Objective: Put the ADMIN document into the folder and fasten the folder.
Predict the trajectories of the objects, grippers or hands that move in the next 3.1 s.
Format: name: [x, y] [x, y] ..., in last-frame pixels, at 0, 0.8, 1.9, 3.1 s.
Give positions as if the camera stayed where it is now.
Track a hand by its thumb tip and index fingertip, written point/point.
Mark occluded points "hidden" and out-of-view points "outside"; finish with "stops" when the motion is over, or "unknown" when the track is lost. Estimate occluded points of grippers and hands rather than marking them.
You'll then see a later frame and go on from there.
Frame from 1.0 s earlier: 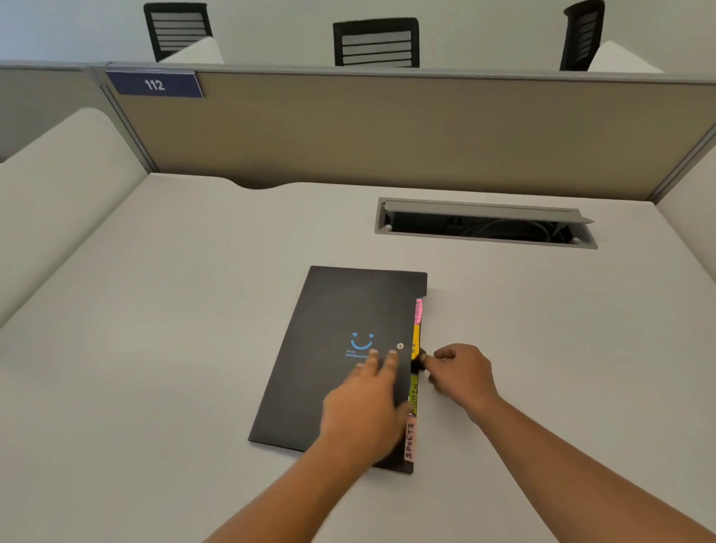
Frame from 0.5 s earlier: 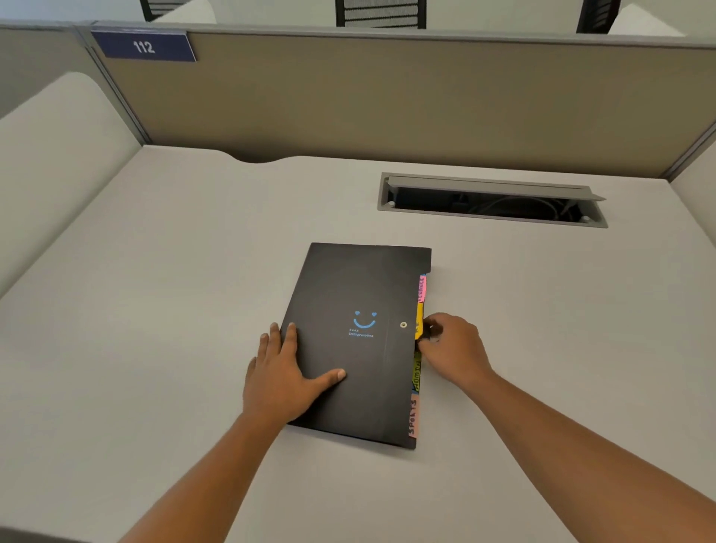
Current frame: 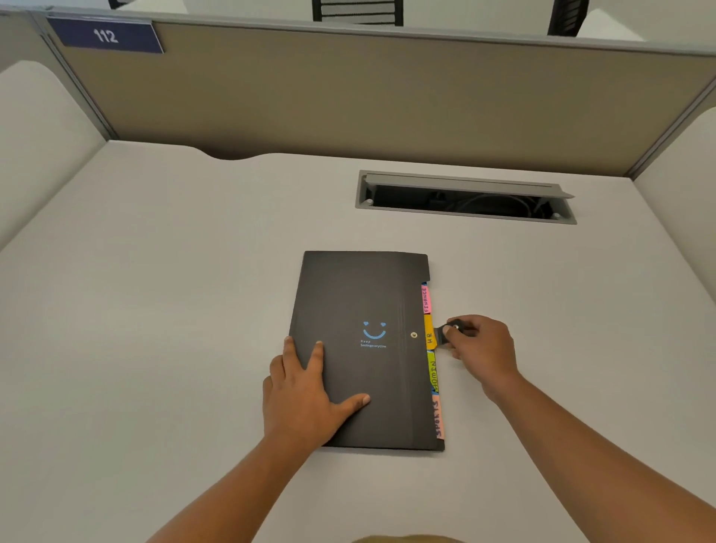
black folder with blue smiley and colored tabs: [365, 341] [384, 346] [391, 349] [412, 295]
left hand: [367, 389]/[317, 335] [390, 396]/[340, 349] [329, 346]/[308, 338] [367, 298]/[357, 280]
right hand: [448, 328]/[447, 323] [431, 341]/[432, 330] [458, 344]/[462, 357] [459, 311]/[467, 291]

